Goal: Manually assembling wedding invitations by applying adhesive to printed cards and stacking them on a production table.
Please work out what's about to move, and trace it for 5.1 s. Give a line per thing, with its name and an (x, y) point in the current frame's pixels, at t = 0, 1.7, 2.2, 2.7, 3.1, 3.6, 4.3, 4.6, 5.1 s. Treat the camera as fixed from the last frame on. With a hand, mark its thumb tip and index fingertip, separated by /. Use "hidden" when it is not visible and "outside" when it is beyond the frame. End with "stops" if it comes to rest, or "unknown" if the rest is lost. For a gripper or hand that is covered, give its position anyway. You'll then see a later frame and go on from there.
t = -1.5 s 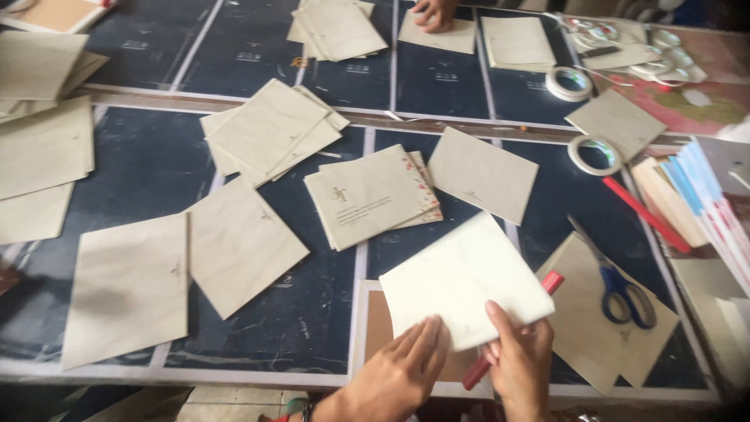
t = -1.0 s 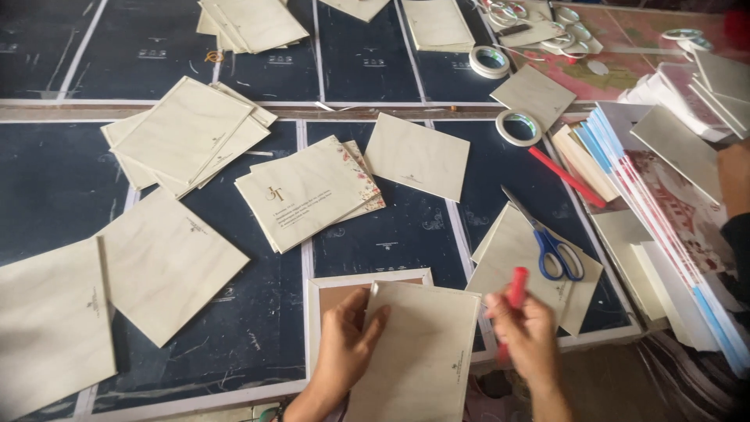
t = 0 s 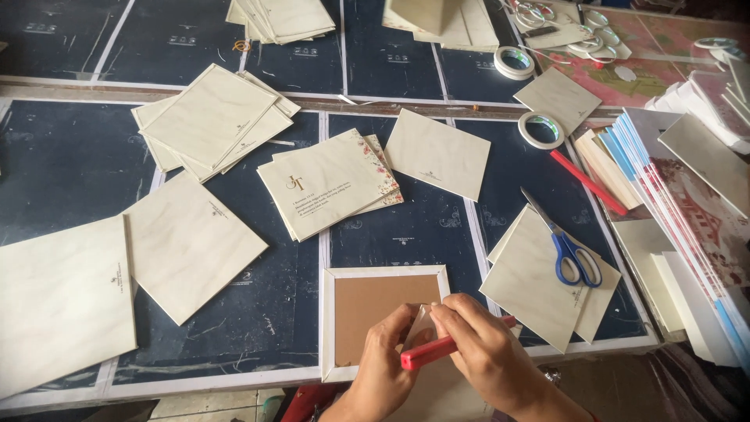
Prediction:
red plastic stick tool: (455, 342) hidden outside (539, 353) (502, 350) (501, 350) (492, 346) (482, 351) (475, 321)
printed floral invitation card: (436, 384) (381, 293) (402, 289) (441, 301) (404, 314) (403, 318) (391, 320) (389, 320) (394, 323)
left hand: (425, 331)/(423, 336) (337, 285)/(331, 251) (353, 285)/(342, 251) (343, 331)/(307, 285) (336, 344)/(327, 349) (340, 347)/(328, 349) (331, 351)/(320, 356) (330, 353)/(319, 356) (335, 355)/(339, 326)

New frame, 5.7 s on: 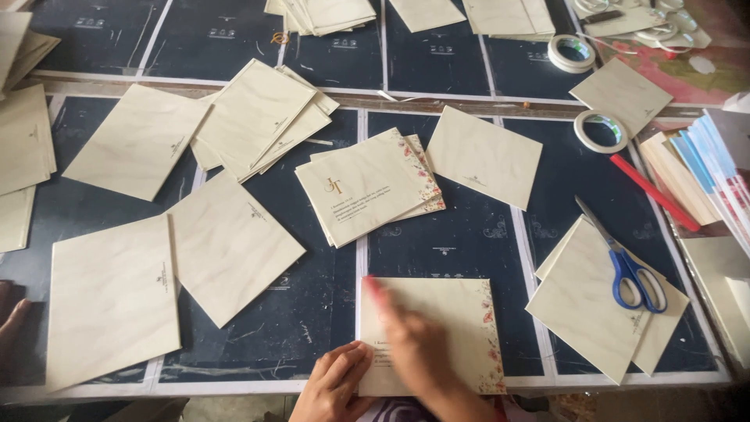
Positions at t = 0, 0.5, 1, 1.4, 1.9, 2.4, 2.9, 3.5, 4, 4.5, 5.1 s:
red plastic stick tool: (384, 305) (435, 308) (525, 312) (529, 316) (526, 307) (538, 326) (536, 360) (544, 257) (480, 265) (572, 314) (627, 256)
printed floral invitation card: (429, 336) (426, 336) (441, 316) (397, 179) (390, 171) stops
cream cover board with brown inside: (232, 247) (232, 247) (232, 247) (232, 247) (233, 231) (197, 205) (445, 327) (387, 318) (416, 317) stops
printed floral invitation card: (254, 114) (254, 114) (254, 114) (254, 114) (254, 114) (254, 114) (254, 114) (254, 114) (254, 114) (262, 113) (294, 49)
left hand: (380, 392)/(370, 352) (381, 395)/(370, 352) (371, 344)/(370, 320) (375, 245)/(362, 220) (269, 285)/(251, 259) (163, 250)/(165, 219) (347, 337)/(347, 300) (386, 362)/(374, 338) (113, 280)/(155, 238) (269, 116)/(218, 77) (275, 34)/(257, 26)
right hand: (399, 316)/(383, 283) (448, 324)/(432, 286) (526, 323)/(533, 305) (526, 322)/(531, 305) (524, 319)/(528, 303) (534, 322)/(534, 313) (515, 339)/(530, 343) (510, 238)/(511, 241) (461, 289)/(475, 277) (563, 300)/(550, 298) (608, 252)/(601, 249)

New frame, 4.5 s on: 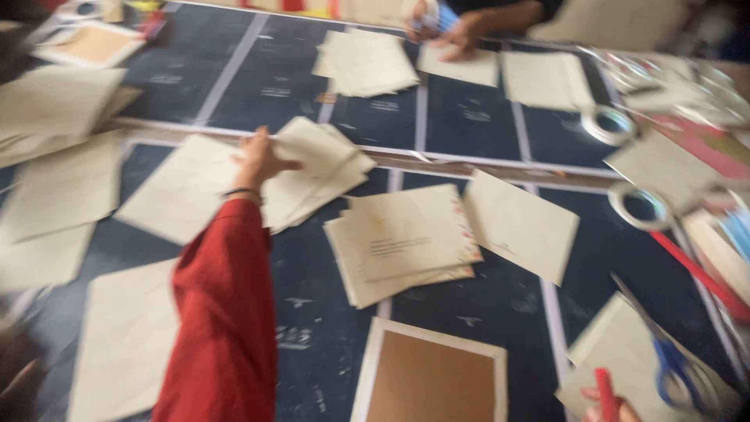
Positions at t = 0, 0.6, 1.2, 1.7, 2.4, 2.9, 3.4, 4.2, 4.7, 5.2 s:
red plastic stick tool: (607, 396) (671, 351) outside outside outside outside outside outside outside outside
printed floral invitation card: (299, 164) (340, 123) outside outside outside (440, 368) outside (484, 414) (475, 408) (465, 408)
left hand: (305, 168)/(263, 130) (321, 110)/(306, 105) outside/(498, 410) outside outside (380, 354)/(382, 334) (438, 381)/(442, 353) outside outside outside
right hand: (597, 379)/(582, 374) (650, 344)/(642, 338) outside/(516, 413) outside outside outside outside outside outside/(551, 408) outside/(541, 414)

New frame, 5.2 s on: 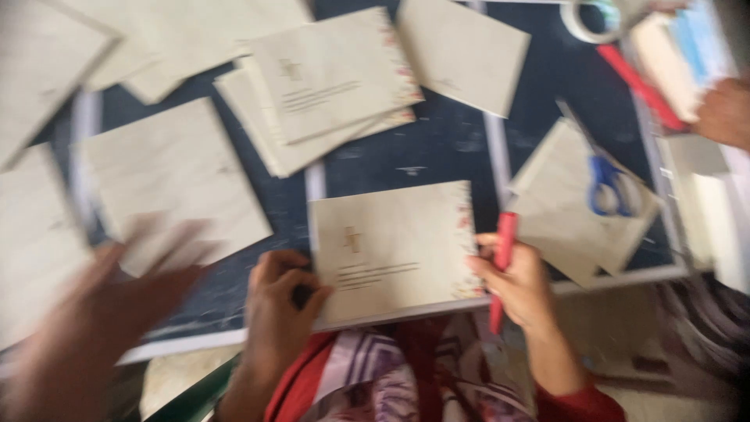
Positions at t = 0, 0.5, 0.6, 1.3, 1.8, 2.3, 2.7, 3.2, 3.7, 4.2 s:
red plastic stick tool: (502, 272) (494, 271) (493, 272) (470, 267) (483, 263) (484, 259) (481, 260) (484, 262) (508, 217) (385, 221)
left hand: (328, 290)/(318, 288) (324, 290)/(313, 289) (324, 290)/(312, 290) (328, 287)/(324, 250) (313, 250)/(311, 217) (314, 225)/(314, 206) (305, 208)/(304, 220) (305, 212)/(304, 216) (318, 263)/(315, 238) (317, 268)/(305, 221)
right hand: (468, 260)/(471, 244) (460, 262)/(471, 259) (459, 263)/(470, 259) (455, 271)/(454, 238) (466, 265)/(468, 247) (463, 263)/(471, 252) (461, 260)/(463, 241) (456, 262)/(446, 236) (493, 229)/(498, 197) (401, 235)/(371, 198)

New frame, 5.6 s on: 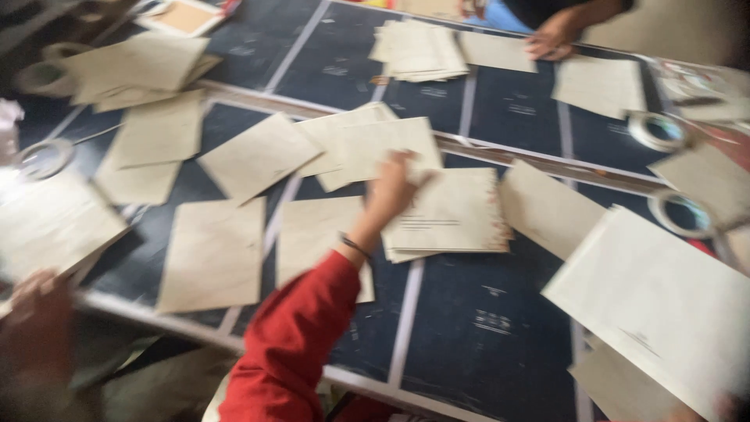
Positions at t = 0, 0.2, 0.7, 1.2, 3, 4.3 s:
red plastic stick tool: hidden hidden hidden (547, 367) (719, 406) (710, 319)
stack of cream cover boards: (662, 305) (641, 296) (474, 294) (201, 182) (214, 180) (214, 180)
cream marbled cover board: (551, 209) (551, 209) (551, 209) (551, 209) (628, 276) (599, 240)
cream cover board with brown inside: (319, 240) (319, 240) (319, 240) (319, 240) (327, 256) (473, 374)
left hand: (437, 179)/(416, 161) (520, 281)/(521, 269) (407, 314)/(418, 298) (188, 220)/(181, 220) (324, 286)/(275, 262) (364, 167)/(346, 117)
right hand: (697, 363)/(673, 376) (664, 311)/(646, 321) (581, 325)/(551, 307) (527, 378)/(509, 363) (709, 347)/(700, 340) (663, 282)/(682, 277)

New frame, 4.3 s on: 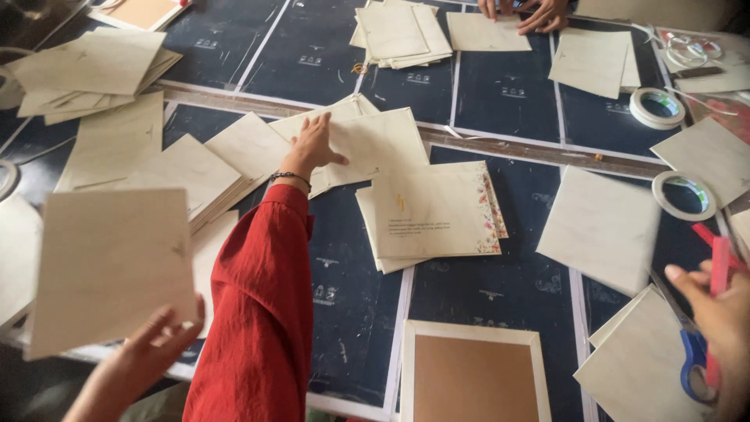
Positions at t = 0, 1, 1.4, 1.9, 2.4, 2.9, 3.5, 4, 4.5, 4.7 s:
red plastic stick tool: (717, 307) outside outside outside outside outside outside outside outside outside
printed floral invitation card: (373, 145) (576, 377) outside outside outside outside (382, 264) (301, 149) (462, 284) (479, 347)
left hand: (348, 163)/(325, 110) (553, 311)/(535, 315) (523, 397)/(526, 408) outside outside (459, 421)/(471, 408) (309, 258)/(302, 260) (284, 224)/(276, 243) (380, 298)/(369, 286) (418, 328)/(419, 313)
right hand: (667, 270)/(686, 263) (679, 375)/(679, 365) (546, 399)/(548, 382) outside/(517, 412) outside outside outside unknown

